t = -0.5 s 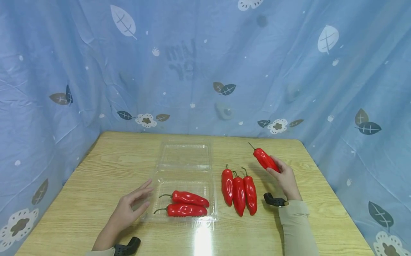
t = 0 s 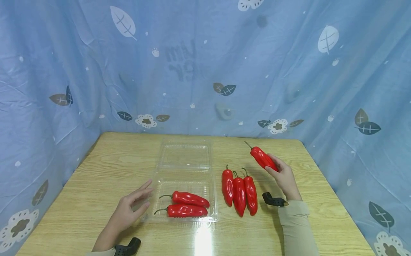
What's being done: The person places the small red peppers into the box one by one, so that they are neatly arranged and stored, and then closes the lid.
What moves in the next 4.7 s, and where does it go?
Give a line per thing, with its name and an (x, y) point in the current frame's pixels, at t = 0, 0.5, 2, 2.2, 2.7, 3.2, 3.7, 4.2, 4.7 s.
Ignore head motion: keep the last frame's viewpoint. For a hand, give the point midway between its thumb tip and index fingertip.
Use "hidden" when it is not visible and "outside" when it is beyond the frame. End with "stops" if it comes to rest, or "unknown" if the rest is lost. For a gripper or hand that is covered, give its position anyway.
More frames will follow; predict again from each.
small red pepper: (264, 159) (263, 159) (247, 160) (243, 162) (229, 167) (213, 174) (201, 180) (192, 181) (191, 184)
right hand: (268, 160) (267, 160) (253, 162) (247, 164) (233, 168) (217, 175) (204, 181) (196, 182) (194, 184)

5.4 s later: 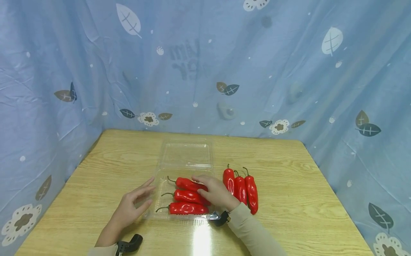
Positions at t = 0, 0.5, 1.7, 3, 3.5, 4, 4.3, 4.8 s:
small red pepper: (252, 193) (252, 193) (252, 193) (257, 189) (259, 189) (258, 188) (256, 188) (241, 187)
right hand: (195, 185) (197, 181) (256, 183) (257, 188) (258, 186) (257, 184) (254, 185) (240, 184)

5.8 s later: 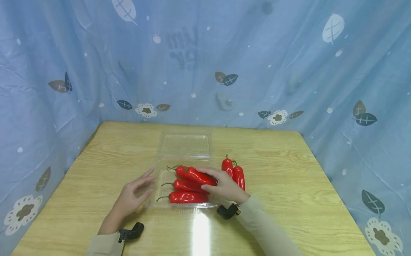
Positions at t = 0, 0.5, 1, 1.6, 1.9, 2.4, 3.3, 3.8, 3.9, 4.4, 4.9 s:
small red pepper: (201, 178) (190, 187) (188, 191) stops
right hand: (199, 180) (187, 189) (183, 194) (183, 194) (184, 190) (205, 176) (243, 173) (244, 176) (244, 177) (240, 179) (241, 179)

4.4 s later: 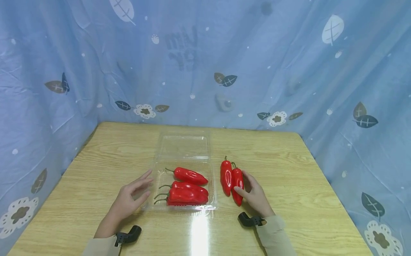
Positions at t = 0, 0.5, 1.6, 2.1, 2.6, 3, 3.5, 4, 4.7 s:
small red pepper: (238, 186) (238, 186) (243, 183) (245, 182) (245, 180) (245, 179) (237, 178) (231, 176) (217, 173)
right hand: (239, 181) (240, 181) (244, 179) (246, 178) (248, 177) (247, 176) (239, 174) (232, 174) (217, 170)

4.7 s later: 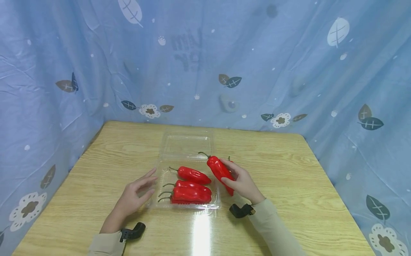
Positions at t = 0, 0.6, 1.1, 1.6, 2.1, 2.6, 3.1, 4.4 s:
small red pepper: (221, 171) (203, 172) (195, 177) (194, 180) (193, 182) (194, 179) stops
right hand: (220, 170) (201, 170) (194, 176) (192, 180) (191, 182) (192, 180) (192, 178) (212, 166)

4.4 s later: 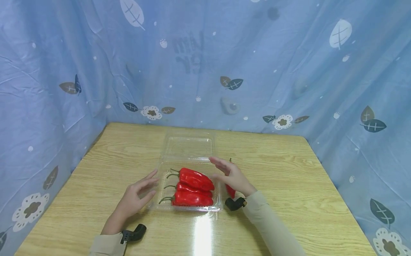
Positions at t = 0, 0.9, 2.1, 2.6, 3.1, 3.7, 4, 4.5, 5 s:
small red pepper: (231, 185) (231, 185) (231, 185) (232, 180) (230, 179) (231, 179) (232, 179) (234, 177) (235, 175)
right hand: (213, 168) (241, 175) (237, 178) (233, 178) (231, 177) (233, 177) (233, 177) (236, 176) (237, 176)

